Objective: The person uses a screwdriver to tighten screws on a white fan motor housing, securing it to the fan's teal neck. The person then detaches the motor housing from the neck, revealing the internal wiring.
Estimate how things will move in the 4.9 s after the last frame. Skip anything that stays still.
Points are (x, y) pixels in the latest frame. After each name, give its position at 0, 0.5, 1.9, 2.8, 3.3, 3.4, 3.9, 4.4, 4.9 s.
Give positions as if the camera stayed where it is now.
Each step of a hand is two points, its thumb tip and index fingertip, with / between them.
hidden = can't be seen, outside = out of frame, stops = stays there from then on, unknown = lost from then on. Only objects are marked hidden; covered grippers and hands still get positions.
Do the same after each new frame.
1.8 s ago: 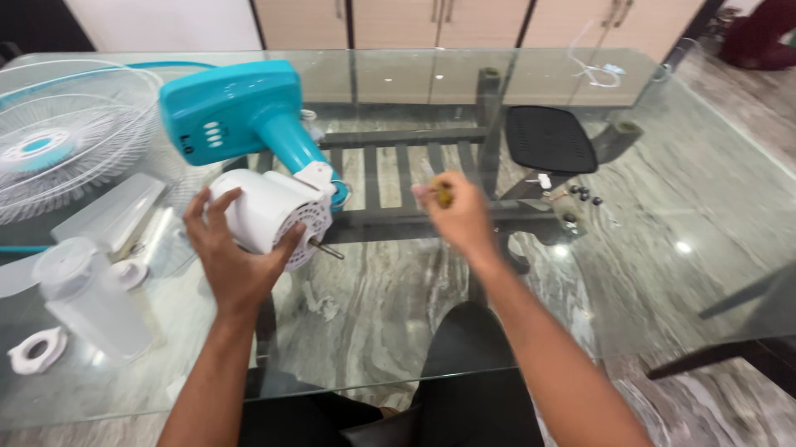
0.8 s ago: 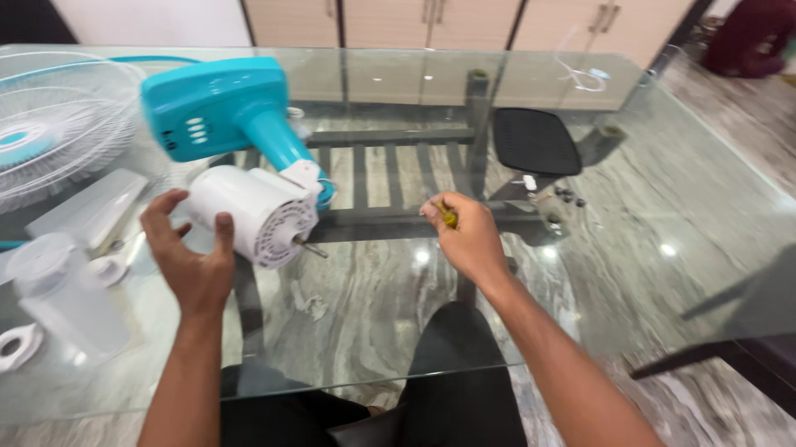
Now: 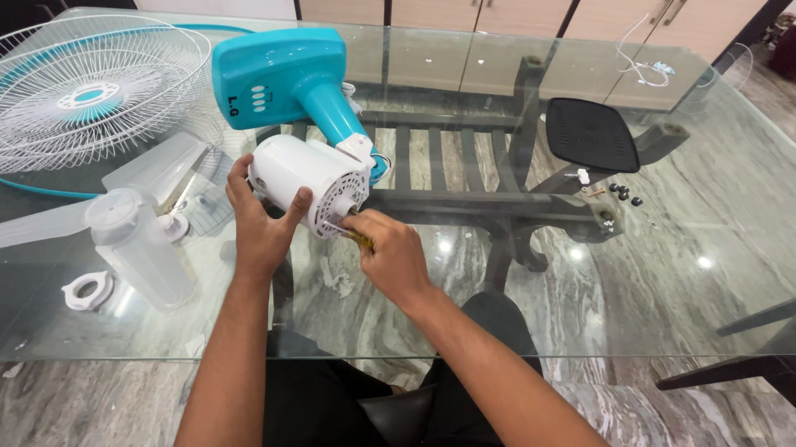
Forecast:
yellow-handled screwdriver: (357, 238) (364, 240) (345, 224) (342, 229) (344, 231) (344, 230) (337, 238) (332, 236) (336, 228)
left hand: (310, 191)/(250, 157) (311, 190)/(251, 157) (310, 205)/(242, 147) (326, 218)/(249, 150) stops
right hand: (356, 236)/(343, 223) (341, 233)/(343, 232) (318, 203)/(320, 199) (323, 206)/(325, 198) (327, 213)/(330, 199) (329, 216)/(330, 203) (321, 219)/(325, 201) (325, 230)/(325, 204) (331, 221)/(330, 205)

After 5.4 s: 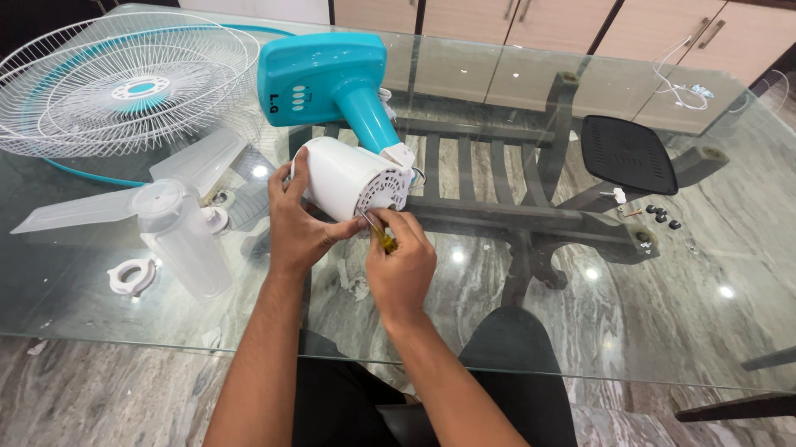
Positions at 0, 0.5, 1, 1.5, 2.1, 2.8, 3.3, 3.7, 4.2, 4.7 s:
yellow-handled screwdriver: (384, 238) (418, 323) (385, 337) (416, 254) (393, 213) (383, 197) (394, 195) (397, 186) (410, 199) (423, 201)
left hand: (371, 225)/(303, 150) (374, 231)/(306, 150) (376, 236)/(307, 153) (375, 238)/(306, 146) (357, 207)/(296, 146) (362, 202)/(295, 149) (367, 206)/(296, 148) (371, 210)/(300, 148) stops
right hand: (371, 223)/(375, 211) (384, 321)/(378, 303) (373, 327)/(370, 323) (390, 242)/(394, 232) (384, 208)/(378, 186) (374, 191)/(365, 177) (372, 191)/(371, 183) (375, 199)/(383, 190) (388, 208)/(396, 184) (430, 216)/(425, 195)

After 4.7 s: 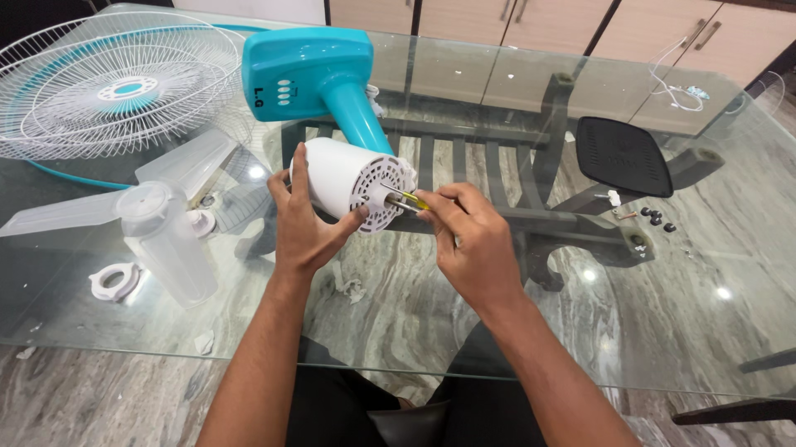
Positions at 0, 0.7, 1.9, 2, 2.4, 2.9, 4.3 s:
right hand: (423, 216)/(418, 194) (409, 224)/(409, 202) (409, 222)/(412, 202) (407, 222)/(415, 200) (412, 222)/(417, 206) (406, 219)/(414, 208) (415, 220)/(431, 205)

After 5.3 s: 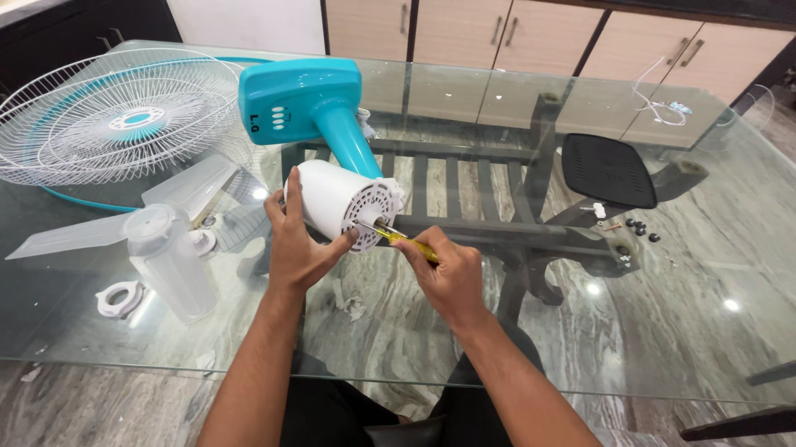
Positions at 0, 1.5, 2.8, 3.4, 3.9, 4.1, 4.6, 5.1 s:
yellow-handled screwdriver: (400, 240) (405, 254) stops
left hand: (354, 235)/(288, 169) (363, 246)/(298, 175) stops
right hand: (394, 246)/(413, 246) (393, 260)/(409, 248) (395, 257)/(406, 255) (393, 259)/(408, 256) (397, 255)/(405, 252) (395, 263)/(411, 243) (392, 264)/(411, 242) (394, 257)/(403, 247)

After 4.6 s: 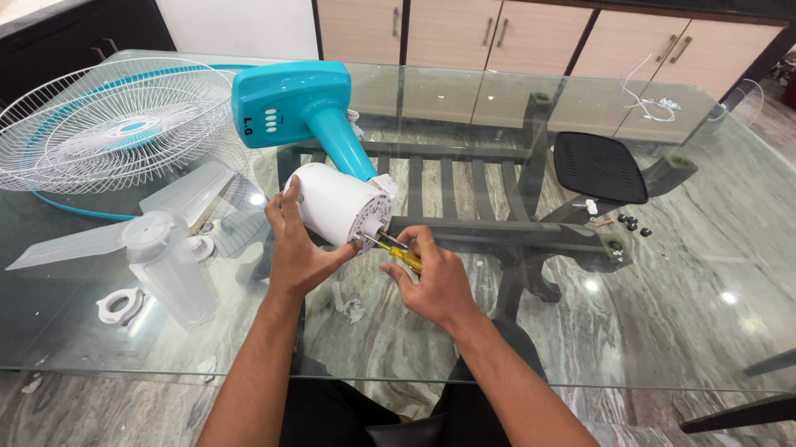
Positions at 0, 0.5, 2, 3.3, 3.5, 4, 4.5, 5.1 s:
right hand: (386, 263)/(404, 241) (387, 256)/(396, 246) (391, 253)/(398, 253) (385, 261)/(395, 252) (386, 254)/(394, 257) (392, 262)/(395, 248) stops

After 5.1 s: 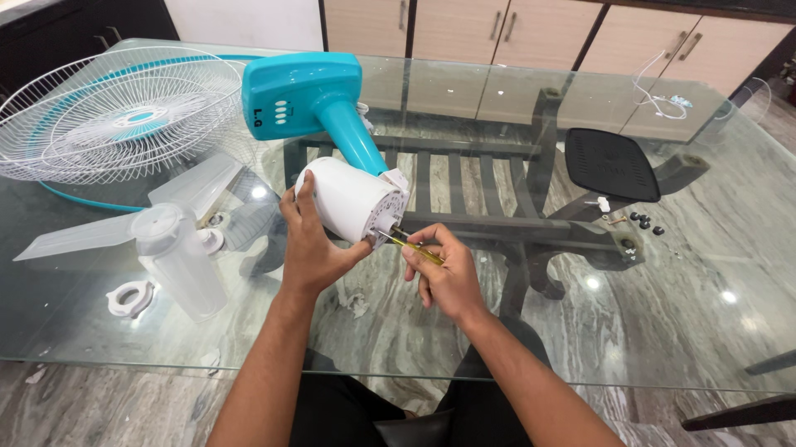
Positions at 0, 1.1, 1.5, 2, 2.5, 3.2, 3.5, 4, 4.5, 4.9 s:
yellow-handled screwdriver: (417, 250) (413, 250) (411, 254) (410, 252) (418, 251) (416, 235) (420, 236) (429, 232) (442, 239) (430, 238)
left hand: (372, 241)/(305, 173) (371, 240)/(305, 171) (372, 239)/(308, 170) (373, 239)/(308, 171) (369, 240)/(307, 170) (338, 224)/(292, 170) (344, 230)/(293, 169) (357, 241)/(303, 172) (363, 242)/(309, 172) (376, 246)/(308, 173)
right hand: (406, 247)/(410, 246) (398, 250)/(398, 241) (398, 255)/(408, 246) (396, 253)/(404, 239) (400, 243)/(405, 244) (410, 233)/(408, 224) (411, 234)/(413, 225) (421, 231)/(423, 215) (423, 229)/(417, 235) (404, 246)/(411, 239)

